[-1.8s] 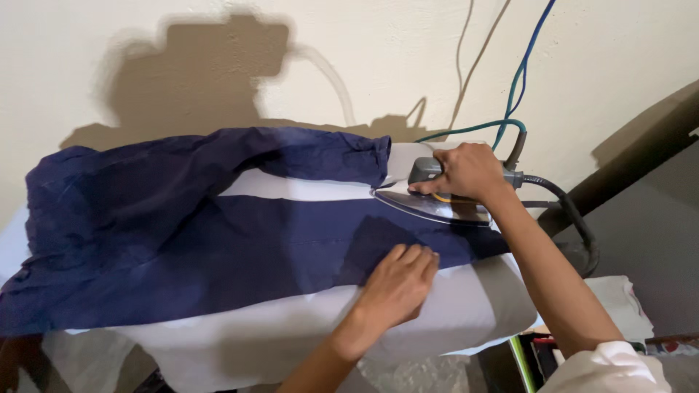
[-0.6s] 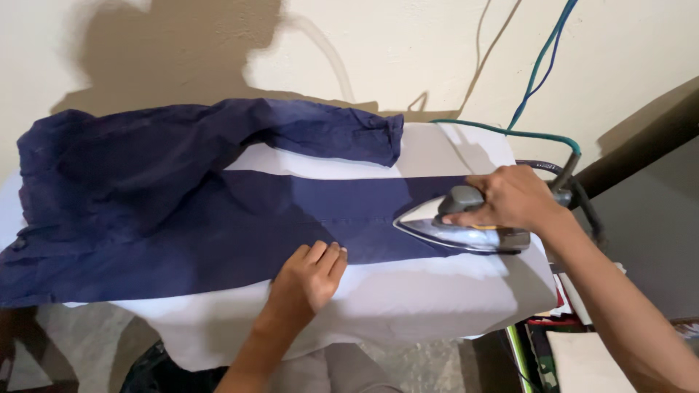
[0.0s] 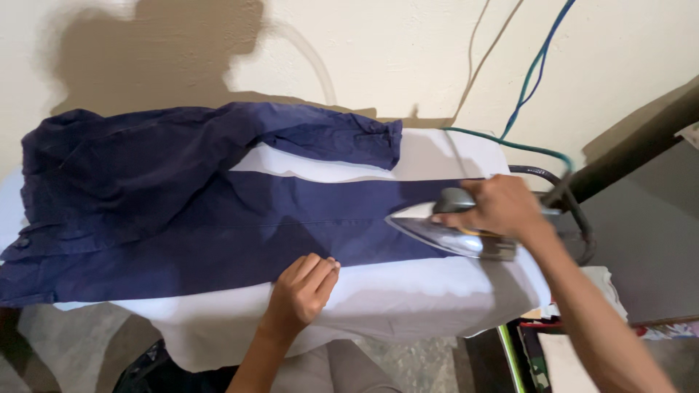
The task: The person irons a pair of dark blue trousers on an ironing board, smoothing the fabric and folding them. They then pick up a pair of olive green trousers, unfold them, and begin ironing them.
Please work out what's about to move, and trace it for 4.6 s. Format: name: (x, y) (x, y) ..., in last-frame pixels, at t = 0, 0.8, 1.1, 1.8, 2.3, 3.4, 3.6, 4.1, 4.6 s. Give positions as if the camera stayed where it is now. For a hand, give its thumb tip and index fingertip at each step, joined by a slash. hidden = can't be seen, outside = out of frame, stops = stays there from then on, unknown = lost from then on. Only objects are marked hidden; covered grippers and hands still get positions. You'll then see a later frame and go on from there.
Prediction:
gray and silver clothes iron: (459, 227) (414, 219) (444, 229) (435, 239) (381, 240) (306, 252) (304, 256) (354, 263) (457, 232)
left hand: (336, 266)/(332, 269) (329, 268)/(322, 281) (328, 268)/(324, 277) (327, 275)/(323, 279) (314, 285)/(314, 285) (240, 303)/(245, 291) (234, 300)/(239, 290) (242, 273)/(245, 248) (324, 267)/(279, 233)
right hand: (439, 226)/(477, 208) (382, 213)/(426, 197) (423, 230)/(469, 211) (414, 246)/(450, 217) (355, 242)/(396, 220) (268, 257)/(312, 225) (265, 264)/(309, 232) (320, 273)/(364, 243) (426, 216)/(474, 215)

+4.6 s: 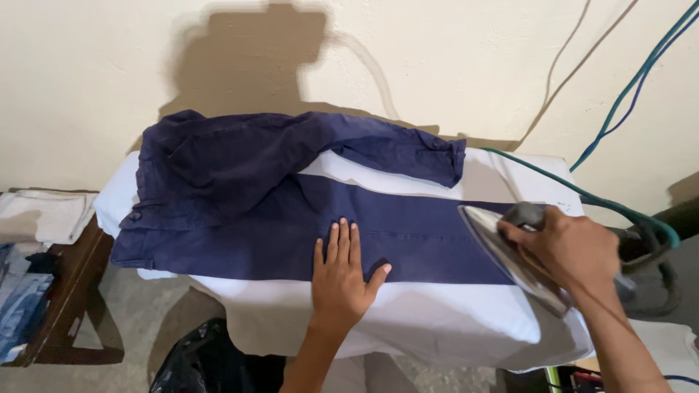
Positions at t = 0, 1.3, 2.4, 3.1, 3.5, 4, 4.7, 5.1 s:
gray and silver clothes iron: (530, 257) (389, 217) (635, 270) outside outside outside (666, 277) (595, 284)
left hand: (388, 266)/(350, 226) (325, 253)/(295, 225) (456, 259)/(429, 218) unknown
right hand: (498, 235)/(552, 242) (374, 206)/(415, 201) (537, 256)/(589, 275) (541, 206)/(587, 219) (565, 218)/(610, 234) (585, 219)/(626, 242) (604, 224)/(635, 246) (561, 235)/(592, 228)

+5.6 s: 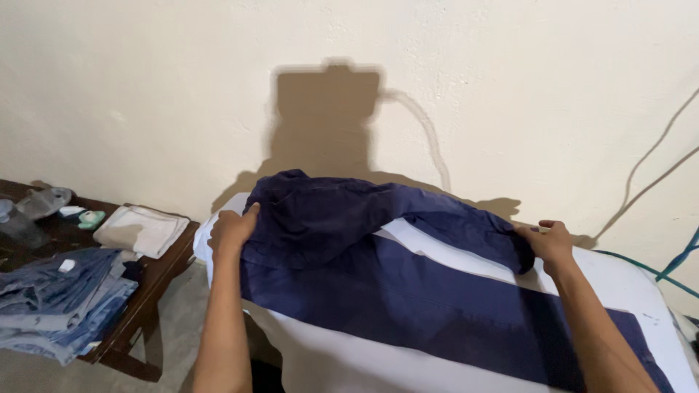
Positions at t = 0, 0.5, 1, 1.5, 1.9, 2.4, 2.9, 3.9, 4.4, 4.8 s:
dark blue trousers: (371, 257) (389, 252) (389, 301) (401, 325) (426, 295) (404, 296) (400, 293) (378, 278) (389, 282) (383, 284)
left hand: (258, 207)/(225, 219) (222, 200)/(224, 199) (237, 215)/(235, 222) (242, 295)/(238, 278) (210, 215)/(221, 207) (250, 265)/(234, 274) (257, 232)/(235, 228) (222, 288)/(232, 260) (292, 313)/(299, 303) (264, 303)/(240, 299)
right hand: (516, 227)/(544, 226) (693, 228)/(685, 236) (604, 354)/(625, 342) (636, 376)/(639, 352) outside (640, 353)/(659, 334) (624, 320)/(638, 313) (392, 297)/(395, 283) (374, 229)/(378, 227) (329, 213)/(339, 216)

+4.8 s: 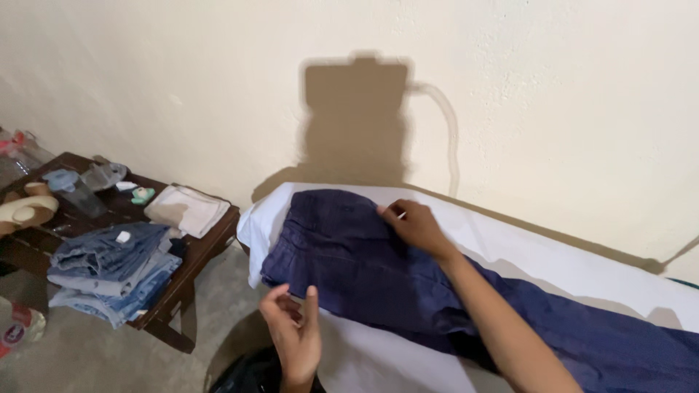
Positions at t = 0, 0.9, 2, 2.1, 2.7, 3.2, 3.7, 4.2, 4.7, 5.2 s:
dark blue trousers: (431, 289) (433, 291) (436, 277) (452, 280) (503, 296) (486, 300) (456, 292) (464, 297) (463, 297) (456, 298)
left hand: (315, 294)/(291, 288) (325, 277)/(322, 277) (521, 316)/(517, 275) (572, 328)/(579, 288) outside outside/(687, 366) (505, 348)/(516, 340) (517, 371)/(523, 362) (519, 368)/(509, 364) (512, 264)/(497, 261)
right hand: (380, 211)/(388, 214) (388, 191)/(394, 199) outside outside outside outside outside (581, 302)/(583, 289) (548, 278)/(549, 288) (619, 314)/(630, 318)

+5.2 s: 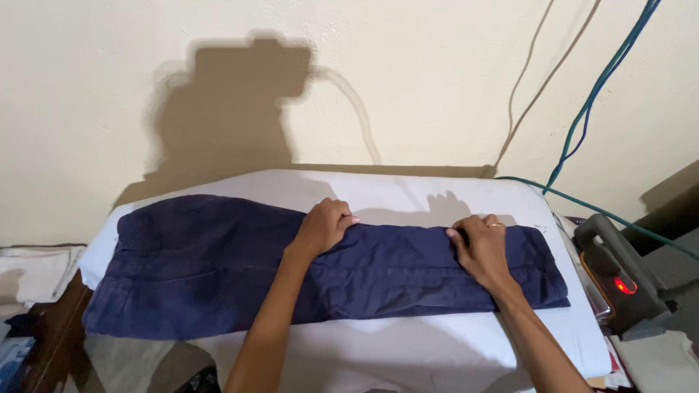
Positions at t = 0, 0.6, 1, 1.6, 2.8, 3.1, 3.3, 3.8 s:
dark blue trousers: (317, 271) (309, 271) (316, 270) (299, 268) (309, 269) (307, 264) (310, 262) (305, 271)
left hand: (358, 219)/(345, 220) (352, 225)/(332, 221) (358, 225)/(344, 224) (437, 294)/(426, 250) (480, 349)/(482, 309) (474, 320)/(475, 294) (467, 230)/(458, 220) (467, 226)/(449, 241)
right hand: (447, 232)/(456, 231) (433, 259)/(447, 240) (431, 312)/(420, 303) (535, 266)/(553, 270) (490, 256)/(494, 230) (585, 231)/(605, 223) (545, 233)/(541, 225) (530, 217)/(524, 237)

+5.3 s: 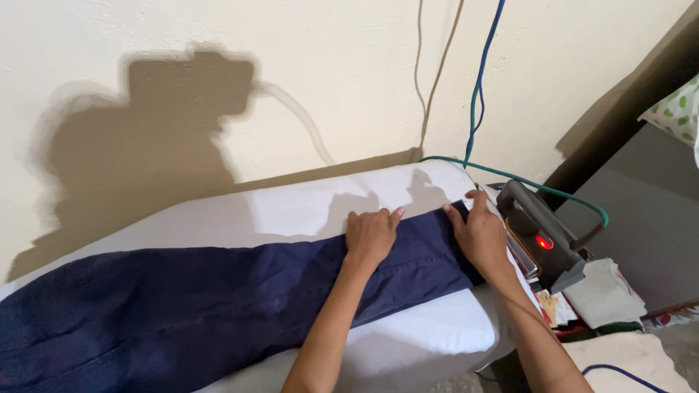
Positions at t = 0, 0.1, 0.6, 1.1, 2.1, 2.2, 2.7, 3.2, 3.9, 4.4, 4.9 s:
gray and silver clothes iron: (533, 231) (533, 231) (533, 231) (533, 231) (483, 263) (439, 264) (361, 226) (410, 233) (303, 265) (393, 232) (416, 279)
left hand: (401, 213)/(385, 229) (403, 211)/(392, 224) (406, 213)/(397, 221) (421, 228)/(408, 216) (389, 341)/(376, 311) (391, 344)/(377, 313) (394, 343)/(379, 311) (333, 337)/(320, 316) (282, 356)/(278, 342) (252, 357)/(245, 340) (252, 353)/(248, 336)
right hand: (448, 207)/(471, 197) (456, 215)/(479, 202) (467, 241)/(483, 230) (458, 249)/(468, 232) (466, 243)/(491, 227) (412, 258)/(437, 230) (334, 223)/(368, 200) (395, 235)/(412, 202) (275, 267)/(314, 234) (369, 230)/(405, 209) (401, 292)/(428, 256)

